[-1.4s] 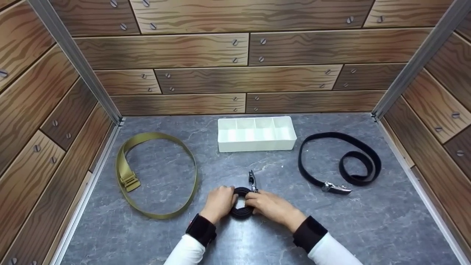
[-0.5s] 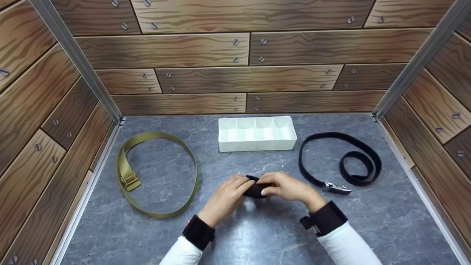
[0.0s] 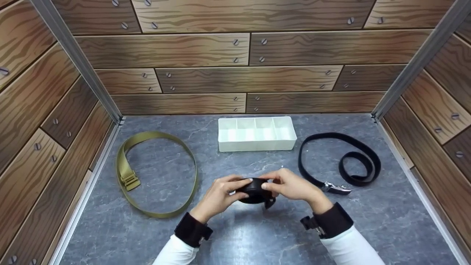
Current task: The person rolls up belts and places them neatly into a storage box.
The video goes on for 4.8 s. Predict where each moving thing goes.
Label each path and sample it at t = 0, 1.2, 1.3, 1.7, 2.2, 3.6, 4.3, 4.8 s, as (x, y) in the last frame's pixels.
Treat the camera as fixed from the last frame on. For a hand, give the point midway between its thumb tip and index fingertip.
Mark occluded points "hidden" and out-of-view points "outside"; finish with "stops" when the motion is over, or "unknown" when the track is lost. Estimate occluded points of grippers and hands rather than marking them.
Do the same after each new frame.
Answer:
black belt with dark metal buckle: (255, 191) (250, 183) (249, 183) (255, 184) (266, 178) (284, 133) (281, 135) (281, 137)
white divided storage box: (257, 134) (257, 134) (257, 134) (257, 134) (257, 134) (251, 140) (254, 145) (255, 146)
left hand: (256, 189) (246, 174) (247, 175) (251, 176) (247, 165) (233, 164) stops
right hand: (265, 185) (261, 179) (262, 179) (267, 178) (276, 173) (293, 133) (288, 135) (286, 139)

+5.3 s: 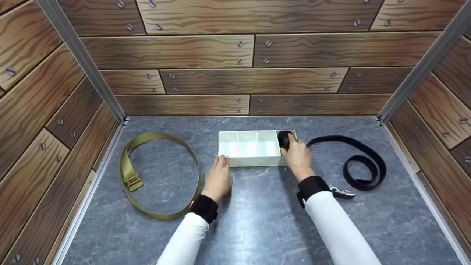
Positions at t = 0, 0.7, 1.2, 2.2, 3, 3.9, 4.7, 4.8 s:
black belt with shiny silver buckle: (347, 164) (347, 164) (345, 165) (303, 177) (259, 181) (232, 184) (250, 183) (254, 182)
left hand: (236, 169) (236, 166) (236, 175) (247, 200) (210, 182) (257, 203) (245, 202) (244, 201)
right hand: (291, 144) (293, 148) (308, 176) (254, 206) (308, 180) (266, 209) (298, 197) (303, 195)

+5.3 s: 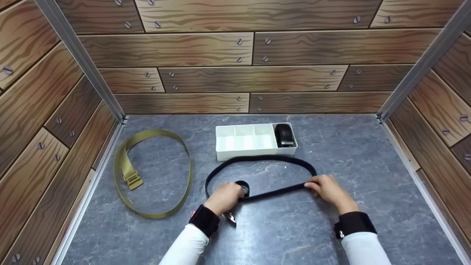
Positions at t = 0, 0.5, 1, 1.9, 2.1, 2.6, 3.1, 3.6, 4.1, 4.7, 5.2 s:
right hand: (309, 187) (308, 186) (308, 186) (261, 201) (262, 200) (260, 202) (257, 203) (260, 205) (258, 206) (255, 208) (254, 205)

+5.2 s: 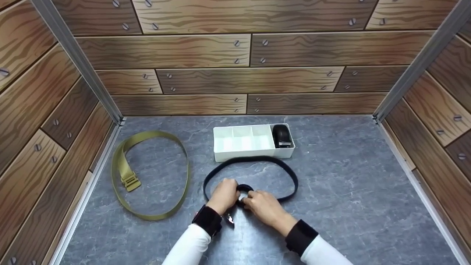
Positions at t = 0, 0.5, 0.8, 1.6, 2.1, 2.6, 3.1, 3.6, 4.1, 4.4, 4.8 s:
black belt with shiny silver buckle: (250, 183) (249, 184) (248, 184) (247, 185) (246, 185) (245, 185) (243, 185) (242, 184) stops

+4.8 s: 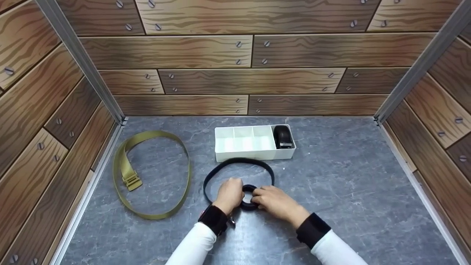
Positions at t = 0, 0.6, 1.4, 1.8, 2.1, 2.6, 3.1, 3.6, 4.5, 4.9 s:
black belt with shiny silver buckle: (240, 185) (239, 185) (239, 186) (239, 188) (239, 188) (240, 189) (241, 189) (242, 190) (245, 192) (246, 192)

